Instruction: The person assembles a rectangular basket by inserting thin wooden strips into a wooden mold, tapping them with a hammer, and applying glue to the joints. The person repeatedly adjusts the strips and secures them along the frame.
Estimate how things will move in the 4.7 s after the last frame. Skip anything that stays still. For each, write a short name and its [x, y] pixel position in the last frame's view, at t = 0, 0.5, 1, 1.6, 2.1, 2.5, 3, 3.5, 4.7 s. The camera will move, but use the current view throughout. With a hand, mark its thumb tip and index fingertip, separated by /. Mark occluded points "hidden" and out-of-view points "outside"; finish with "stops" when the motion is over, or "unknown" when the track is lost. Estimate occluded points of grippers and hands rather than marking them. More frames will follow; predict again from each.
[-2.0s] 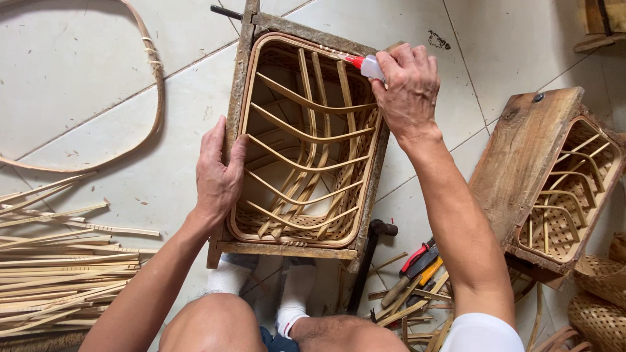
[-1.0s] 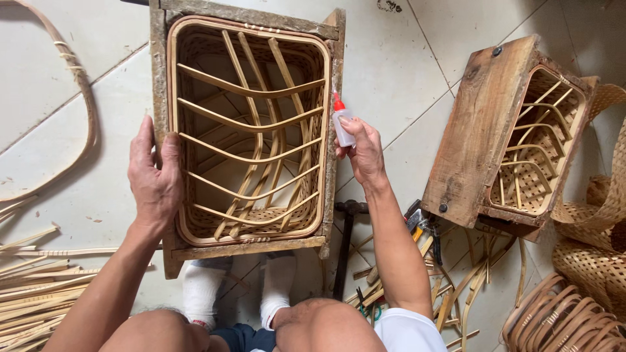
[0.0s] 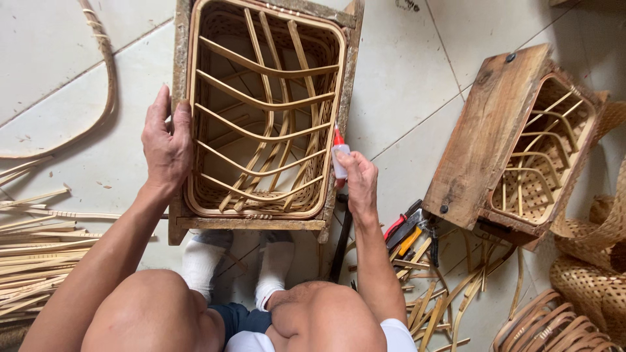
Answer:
wooden mold with rectangular basket and bent strips: [264, 110] [256, 116] [254, 119] [251, 111] [251, 110] [269, 102] [221, 78] [219, 75] [213, 79]
small glue bottle with red nozzle: [340, 158] [369, 130] [303, 79] [222, 38] outside [427, 97] [348, 59] [334, 44] [320, 19]
left hand: [183, 105]/[164, 85] [176, 112]/[171, 95] [170, 133]/[186, 120] [181, 186]/[175, 165] [205, 195]/[167, 161] [187, 169]/[169, 133] [116, 78]/[105, 28] [118, 72]/[112, 32] [122, 75]/[114, 32]
right hand: [342, 155]/[338, 165] [348, 144]/[361, 125] [281, 88]/[276, 56] [208, 28]/[185, 21] outside [402, 101]/[412, 92] [342, 66]/[357, 54] [329, 51]/[339, 37] [306, 25]/[319, 13]

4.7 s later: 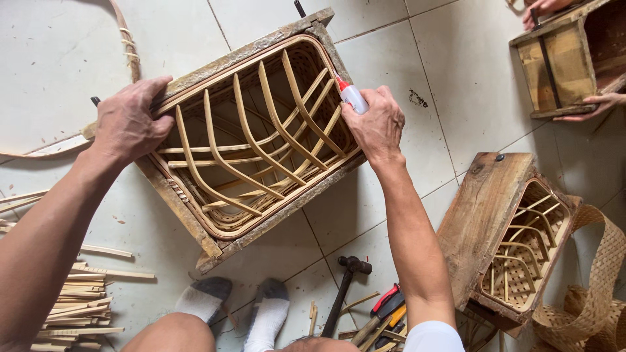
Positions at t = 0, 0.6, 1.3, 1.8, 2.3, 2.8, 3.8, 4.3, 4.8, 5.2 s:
wooden mold with rectangular basket and bent strips: [252, 135] [253, 138] [232, 152] [228, 157] [226, 135] [234, 110] [230, 153] [232, 145] [234, 139] [252, 166]
small glue bottle with red nozzle: [352, 97] [344, 85] [397, 227] [394, 233] stops
red and black pliers: [386, 299] [386, 299] [386, 299] [386, 299] [386, 299] [386, 299] [386, 299] [386, 299] [386, 299] [402, 317]
dark-bladed knife with wooden handle: [378, 319] [378, 319] [378, 319] [378, 319] [378, 319] [378, 319] [378, 319] [378, 319] [390, 327] [411, 317]
left hand: [163, 115]/[168, 78] [167, 117]/[170, 79] [59, 131]/[49, 109] [190, 247]/[167, 216] [192, 235]/[175, 212] [159, 207]/[146, 172] [109, 175]/[96, 169] unknown
right hand: [345, 105]/[357, 97] [341, 92]/[351, 88] [388, 219]/[401, 218] [375, 250]/[396, 246] [329, 269]/[351, 254] [362, 127]/[365, 142] [326, 279]/[332, 267] [363, 310]/[371, 304] [368, 327]/[371, 329] [379, 297]/[402, 296]

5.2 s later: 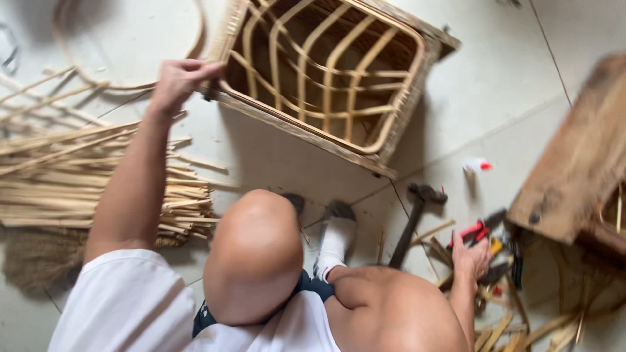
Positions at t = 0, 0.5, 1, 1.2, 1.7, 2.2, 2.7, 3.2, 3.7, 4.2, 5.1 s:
wooden mold with rectangular basket and bent strips: [321, 64] [313, 60] [317, 59] [315, 47] [302, 40] [301, 42] [304, 45] [315, 51] [317, 50] [324, 72] [299, 56]
small glue bottle with red nozzle: [476, 165] [476, 165] [476, 165] [476, 165] [476, 165] [476, 165] [476, 165] [476, 165] [476, 165] [476, 165] [480, 122]
red and black pliers: [479, 230] [471, 218] [472, 193] [366, 121] [238, 58] [241, 50] [243, 47] [246, 19] [280, 7] [432, 226] [416, 228]
left hand: [218, 67]/[218, 69] [217, 60]/[215, 60] [219, 71]/[220, 69] [225, 70]/[222, 59] [219, 59]/[223, 47] [223, 55]/[225, 45] [221, 54]/[225, 47] [241, 62]/[221, 42] [234, 60]/[218, 44] [233, 66]/[220, 59] [209, 62]/[190, 47]
right hand: [453, 232]/[482, 235] [459, 215]/[486, 225] [464, 207]/[455, 199] [379, 159]/[363, 148] [247, 78]/[263, 90] [249, 68]/[267, 79] [255, 67]/[276, 72] [240, 37]/[262, 56] [277, 32]/[292, 48] [417, 230]/[426, 241] [470, 114]/[482, 113]

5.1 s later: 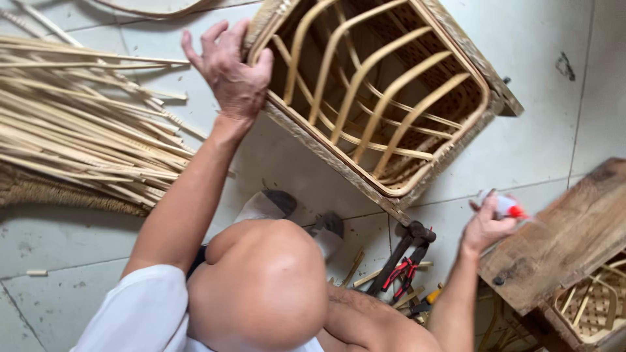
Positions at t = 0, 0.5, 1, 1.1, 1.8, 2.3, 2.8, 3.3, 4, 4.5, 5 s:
wooden mold with rectangular basket and bent strips: [370, 86] [353, 72] [357, 70] [356, 70] [361, 69] [362, 68] [369, 73] [361, 76] [349, 80] [373, 90] [363, 94]
small glue bottle with red nozzle: [503, 205] [325, 26] [295, 14] [296, 15] outside [372, 90] [410, 166] [439, 225] [453, 233] [449, 226] [438, 190]
left hand: [263, 51]/[246, 25] [270, 57]/[250, 29] [279, 61]/[261, 36] [279, 61]/[262, 37] [279, 62]/[263, 38] [277, 61]/[263, 38] [268, 63]/[258, 37] [262, 53]/[252, 37] [244, 50]/[234, 46] [327, 172]/[346, 158] [330, 169]/[364, 171]
right hand: [496, 193]/[505, 195] [337, 27]/outside [313, 3]/outside [313, 2]/outside outside unknown

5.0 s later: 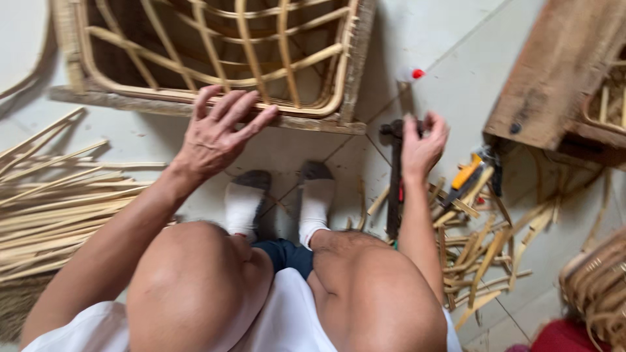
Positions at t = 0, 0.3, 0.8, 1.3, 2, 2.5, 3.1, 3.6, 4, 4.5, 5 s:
wooden mold with rectangular basket and bent strips: [215, 29] [213, 39] [216, 52] [213, 52] [208, 50] [208, 45] [207, 44] [220, 43] [199, 39] [209, 50] [199, 60]
small glue bottle with red nozzle: [409, 74] [409, 74] [409, 74] [409, 74] [409, 74] [409, 74] [409, 74] [409, 74] [409, 74] [367, 145] [347, 127]
dark ball-peen hammer: [396, 166] [398, 164] [166, 155] [127, 152] [264, 140] [276, 146] [352, 147] [371, 166] [367, 181] stops
left hand: [251, 126]/[275, 108] [253, 127]/[280, 111] [249, 130]/[274, 110] [246, 127]/[268, 107] [232, 127]/[258, 104] [230, 127]/[258, 105] [228, 126]/[255, 104] [220, 125]/[229, 135] [213, 104]/[224, 121] [236, 118]/[246, 138] [263, 122]/[271, 135]
right hand: [405, 120]/[426, 114] [397, 152]/[407, 150] [330, 163]/[333, 144] [314, 155]/[319, 127] [335, 152]/[339, 125] [318, 155]/[319, 123] [364, 155]/[369, 134] [364, 167]/[375, 155] [396, 89]/[432, 75] [366, 154]/[377, 126] [361, 140]/[354, 112]

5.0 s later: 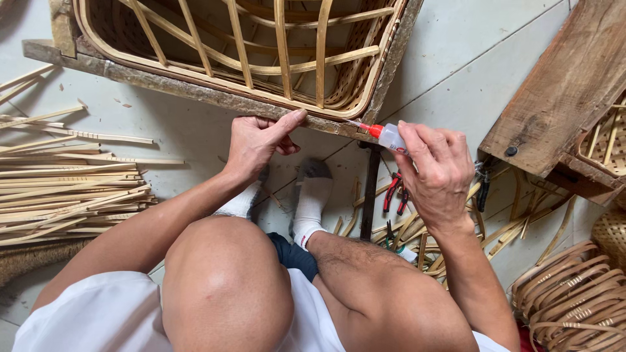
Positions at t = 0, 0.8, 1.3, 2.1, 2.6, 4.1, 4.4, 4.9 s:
wooden mold with rectangular basket and bent strips: [235, 31] [239, 30] [257, 24] [245, 20] [252, 7] outside outside outside
small glue bottle with red nozzle: [389, 136] [404, 112] [352, 137] [353, 133] [313, 116] [436, 77] stops
red and black pliers: [396, 191] [396, 191] [396, 191] [396, 191] [396, 191] [396, 191] [396, 191] [397, 176]
left hand: [298, 115]/[298, 129] [294, 114]/[293, 132] [273, 104]/[274, 133] [261, 100]/[268, 124] [242, 94]/[254, 112] outside [253, 28]/outside [135, 55]/outside
right hand: [398, 150]/[403, 123] [416, 115]/[417, 98] [358, 151]/[360, 122] [362, 146]/[365, 118] [329, 132]/[324, 99] [409, 117]/[429, 113] [361, 173]/[382, 160] [381, 181]/[408, 168]

